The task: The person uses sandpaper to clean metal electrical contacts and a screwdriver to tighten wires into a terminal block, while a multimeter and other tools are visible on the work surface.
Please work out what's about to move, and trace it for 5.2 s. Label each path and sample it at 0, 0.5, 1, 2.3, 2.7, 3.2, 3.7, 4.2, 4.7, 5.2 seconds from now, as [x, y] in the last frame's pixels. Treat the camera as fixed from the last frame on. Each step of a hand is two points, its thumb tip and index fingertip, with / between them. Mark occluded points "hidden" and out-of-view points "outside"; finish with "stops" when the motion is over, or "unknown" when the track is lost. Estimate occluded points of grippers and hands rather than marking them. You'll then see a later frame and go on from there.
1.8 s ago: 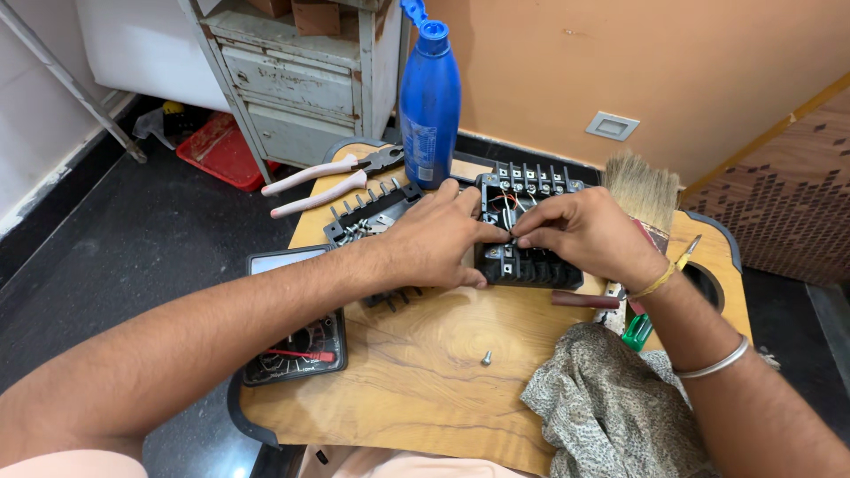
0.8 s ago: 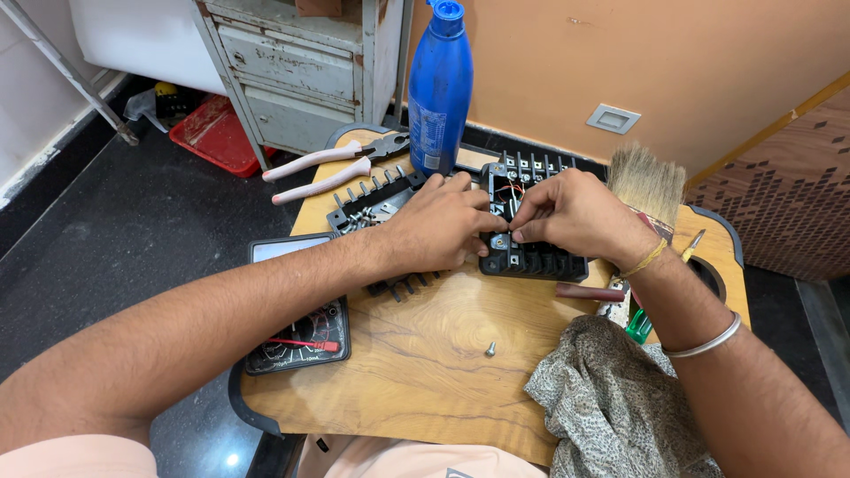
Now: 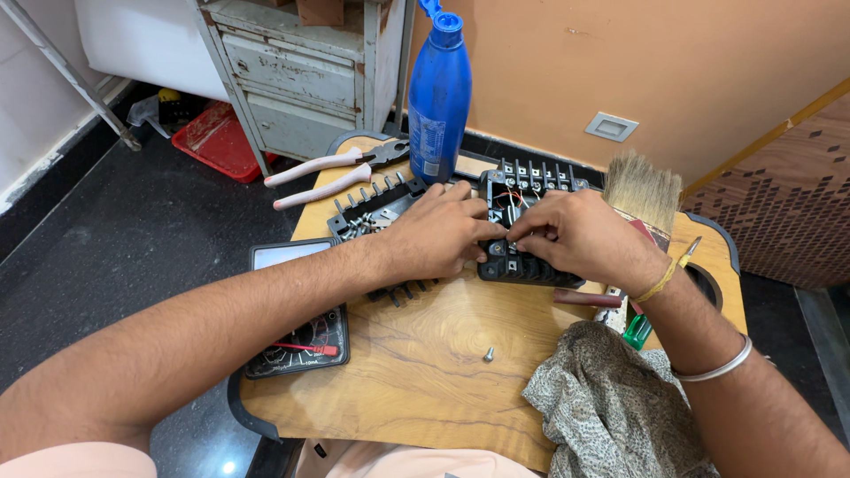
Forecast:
green-handled screwdriver: [656, 303] [656, 303] [656, 303] [656, 303] [656, 303] [660, 306] [702, 328] [817, 263] [638, 178] [630, 176]
left hand: [477, 264]/[502, 237] [478, 265]/[500, 238] [478, 272]/[499, 241] [481, 271]/[504, 241] [484, 270]/[502, 243] [486, 269]/[505, 239] [483, 270]/[503, 240] [495, 270]/[505, 237] stops
right hand: [520, 246]/[514, 237] [514, 249]/[518, 244] [525, 241]/[521, 223] [516, 252]/[523, 243] [513, 256]/[523, 248] [656, 348]/[634, 321] [715, 360]/[691, 328] outside [686, 141]/[744, 100] [669, 141]/[729, 96]

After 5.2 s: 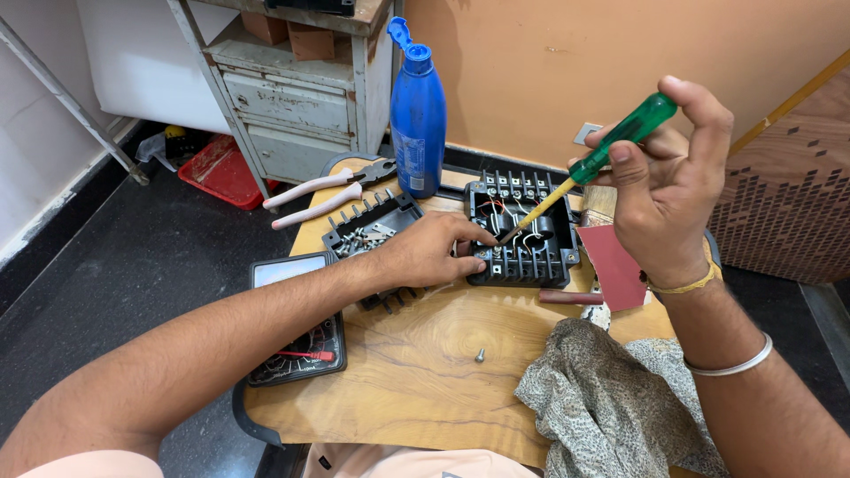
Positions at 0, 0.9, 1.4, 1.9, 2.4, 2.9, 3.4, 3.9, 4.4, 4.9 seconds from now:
green-handled screwdriver: [584, 173] [542, 170] [547, 170] [550, 174] [553, 175] [548, 181] [556, 189] [555, 171] [554, 188] [548, 188]
right hand: [617, 138]/[665, 93] [541, 132]/[580, 91] [575, 113]/[612, 88] [539, 132]/[608, 88] [547, 136]/[618, 92] [549, 159]/[563, 109] [534, 140]/[576, 119] [545, 130]/[570, 87] [532, 133]/[574, 108] [541, 142]/[573, 110]

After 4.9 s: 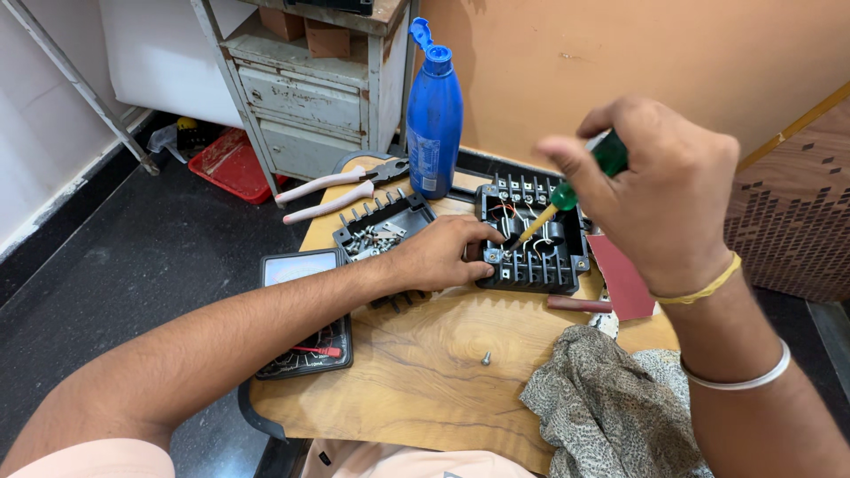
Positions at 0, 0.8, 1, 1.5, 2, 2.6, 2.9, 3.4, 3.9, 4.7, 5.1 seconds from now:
green-handled screwdriver: [564, 197] [554, 186] [565, 182] [561, 179] [557, 187] [559, 182] [554, 179] [553, 174] [569, 176] [564, 182] [559, 184]
left hand: [488, 275]/[498, 242] [489, 276]/[500, 241] [500, 294]/[500, 240] stops
right hand: [559, 151]/[592, 121] [550, 147]/[567, 95] [572, 127]/[603, 94] [571, 116]/[583, 90] [556, 136]/[580, 111] [576, 122]/[596, 98] [561, 160]/[568, 107] [559, 143]/[598, 96] [581, 155]/[599, 89] [584, 171]/[598, 104] [581, 173]/[593, 103]

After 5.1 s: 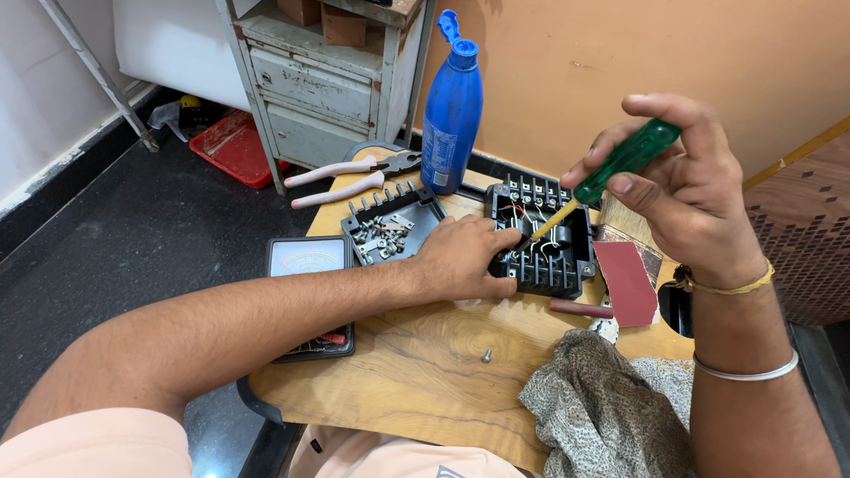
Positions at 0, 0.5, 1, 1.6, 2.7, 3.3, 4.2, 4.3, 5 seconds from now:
green-handled screwdriver: [590, 189] [591, 186] [555, 204] [565, 205] [612, 198] [772, 258] [688, 307] stops
left hand: [509, 291]/[509, 246] [509, 291]/[510, 248] [511, 291]/[509, 252] [514, 289]/[508, 252] [508, 289]/[507, 246] [519, 287]/[508, 246] [516, 287]/[508, 247] [511, 285]/[501, 248] [387, 236]/[396, 233]
right hand: [612, 179]/[633, 110] [623, 169]/[630, 104] [604, 87]/[619, 149] [611, 105]/[630, 170] [699, 87]/[667, 147] [738, 261]/[750, 253] [685, 364]/[665, 341] [684, 360]/[669, 339] [588, 357]/[588, 356]

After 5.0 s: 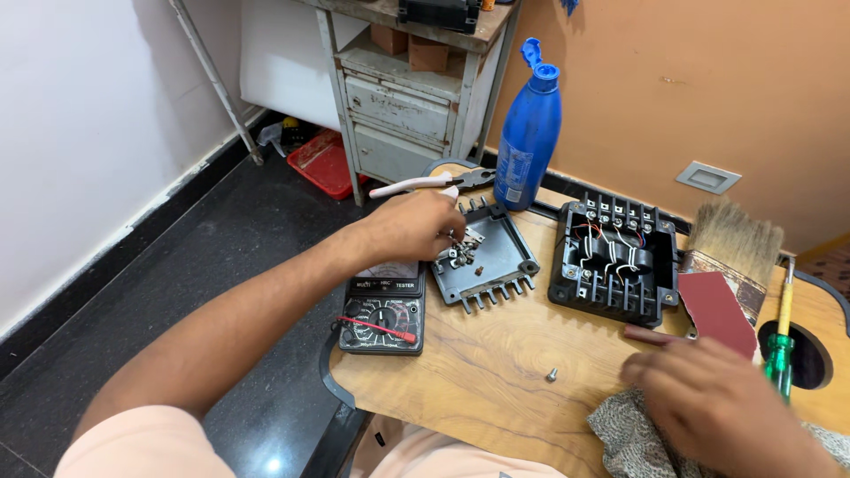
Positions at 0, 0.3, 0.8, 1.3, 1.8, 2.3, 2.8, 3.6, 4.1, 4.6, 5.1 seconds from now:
grey patterned cloth: [637, 441] [637, 441] [637, 441] [637, 441] [637, 441] [667, 442] [708, 476] outside [698, 471] outside [697, 474]
small metal contact strip: hidden hidden hidden [546, 272] [588, 318] [621, 351] hidden hidden hidden hidden hidden
left hand: [443, 245]/[453, 242] [451, 241]/[468, 236] [453, 238]/[462, 240] [534, 279]/[534, 268] [576, 322]/[571, 313] [605, 347]/[600, 334] [632, 388]/[631, 365] [643, 424]/[620, 419] [670, 427]/[634, 414] [676, 403]/[680, 389] [668, 382]/[670, 362]
right hand: [654, 384]/[654, 383] [604, 401]/[592, 393] [612, 415]/[600, 404] [621, 432]/[619, 395] [740, 355]/[744, 334] [692, 454]/[706, 444] [655, 379]/[662, 365] [670, 390]/[678, 387] [717, 382]/[709, 365] [697, 394]/[692, 418] [672, 402]/[669, 394]

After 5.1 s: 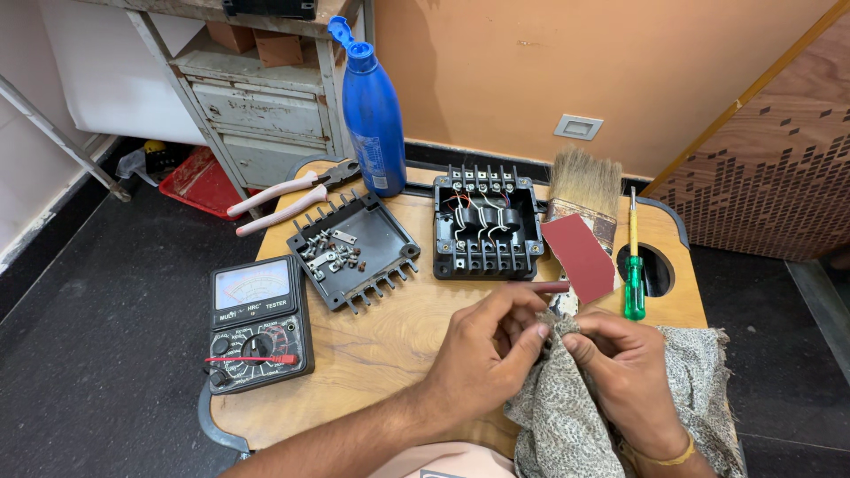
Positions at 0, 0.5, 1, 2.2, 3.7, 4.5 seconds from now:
grey patterned cloth: [582, 405] [581, 406] [583, 401] [587, 405] [607, 405] [627, 406]
small metal contact strip: hidden hidden hidden hidden [512, 297] [497, 287]
left hand: [540, 330]/[541, 310] [537, 327]/[531, 318] [538, 335]/[531, 323] [539, 337]/[539, 327] [494, 295]/[497, 301] [478, 284]/[482, 285]
right hand: [564, 343]/[562, 336] [558, 343]/[552, 323] [561, 343]/[557, 321] [558, 343]/[551, 316] [579, 401]/[603, 380] [554, 308]/[557, 294]

